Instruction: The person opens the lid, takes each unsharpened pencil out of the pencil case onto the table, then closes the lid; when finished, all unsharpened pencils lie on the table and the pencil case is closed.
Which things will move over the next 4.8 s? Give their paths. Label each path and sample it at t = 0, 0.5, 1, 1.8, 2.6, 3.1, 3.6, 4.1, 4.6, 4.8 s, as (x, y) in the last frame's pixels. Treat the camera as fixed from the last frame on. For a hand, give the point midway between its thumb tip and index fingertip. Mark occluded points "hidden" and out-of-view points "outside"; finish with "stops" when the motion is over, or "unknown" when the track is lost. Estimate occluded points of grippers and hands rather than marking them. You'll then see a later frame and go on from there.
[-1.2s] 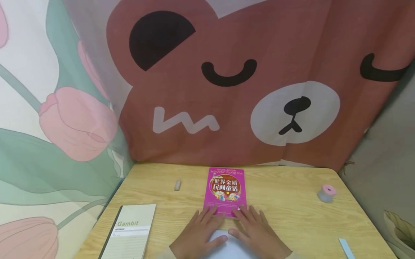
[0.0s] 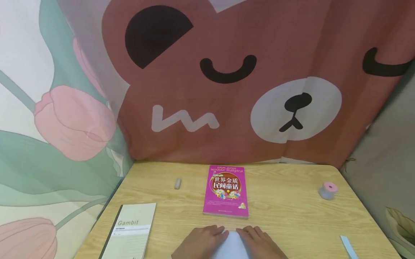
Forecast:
light blue pencil case: (230, 246) (231, 245) (231, 246) (230, 242) (230, 239) (231, 236) stops
natural wood-colored pencil: hidden hidden hidden hidden hidden (227, 239) (227, 239) (228, 235) (229, 236) (236, 232)
left hand: (231, 251) (230, 254) (230, 252) (210, 232) (218, 242) (218, 241) stops
right hand: (237, 249) (237, 250) (235, 247) (236, 226) (237, 219) (244, 210) (238, 239) (237, 243) (239, 241) (248, 238)

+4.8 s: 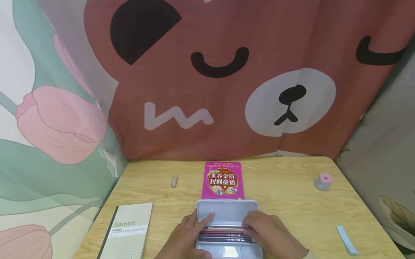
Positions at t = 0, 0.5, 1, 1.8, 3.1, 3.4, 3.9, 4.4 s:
natural wood-colored pencil: (233, 229) (279, 225) (295, 230) stops
red striped pencil: hidden hidden hidden hidden (231, 227) (267, 219) (292, 218) (293, 224)
right hand: (246, 234) (293, 230) (303, 233) (260, 234) (249, 242) (281, 223) (305, 223) (304, 226)

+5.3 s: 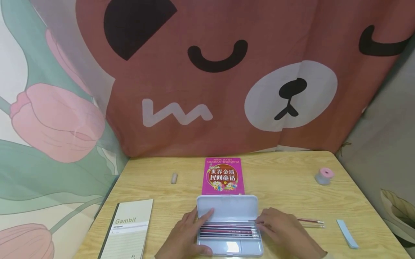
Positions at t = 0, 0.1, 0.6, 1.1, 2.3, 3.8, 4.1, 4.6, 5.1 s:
red striped pencil: hidden hidden hidden (228, 228) (293, 205) (291, 210) stops
right hand: (259, 228) (252, 231) (241, 234) (244, 236) (306, 210) (278, 217) (254, 230) (247, 232) (247, 232)

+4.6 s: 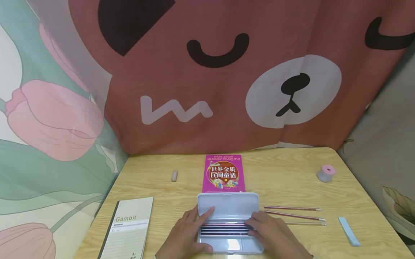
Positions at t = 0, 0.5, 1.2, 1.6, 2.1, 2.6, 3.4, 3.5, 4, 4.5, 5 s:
red striped pencil: (229, 224) (229, 225) (231, 228) (233, 225) (281, 220) (298, 230) stops
right hand: (248, 230) (248, 230) (248, 236) (255, 228) (306, 226) (320, 234) (313, 229) (307, 227) (266, 230) (244, 237) (245, 240)

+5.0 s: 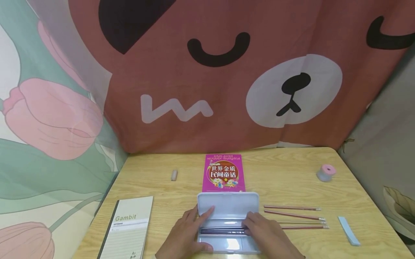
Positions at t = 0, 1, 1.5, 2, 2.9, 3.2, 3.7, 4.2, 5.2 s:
dark striped pencil: (230, 228) (259, 208) (290, 195) (291, 202) stops
dark striped pencil: hidden (230, 230) (230, 230) (230, 230) (230, 230) (230, 230) (230, 230) (229, 230) (278, 192)
right hand: (245, 239) (274, 209) (305, 200) (305, 204) (296, 203) (277, 215) (245, 232) (246, 235) (295, 197)

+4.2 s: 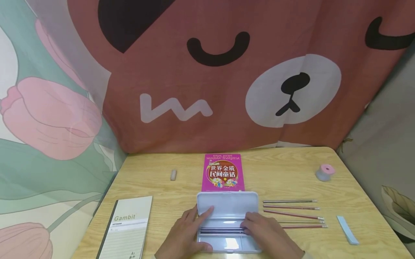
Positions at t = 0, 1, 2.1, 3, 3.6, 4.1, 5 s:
dark striped pencil: (229, 229) (277, 192) (289, 196) stops
dark blue pencil: (229, 233) (229, 233) (229, 233) (229, 233) (229, 233) (234, 222) (285, 187)
right hand: (245, 235) (295, 196) (303, 198) (260, 221) (249, 233) (251, 224) (303, 191)

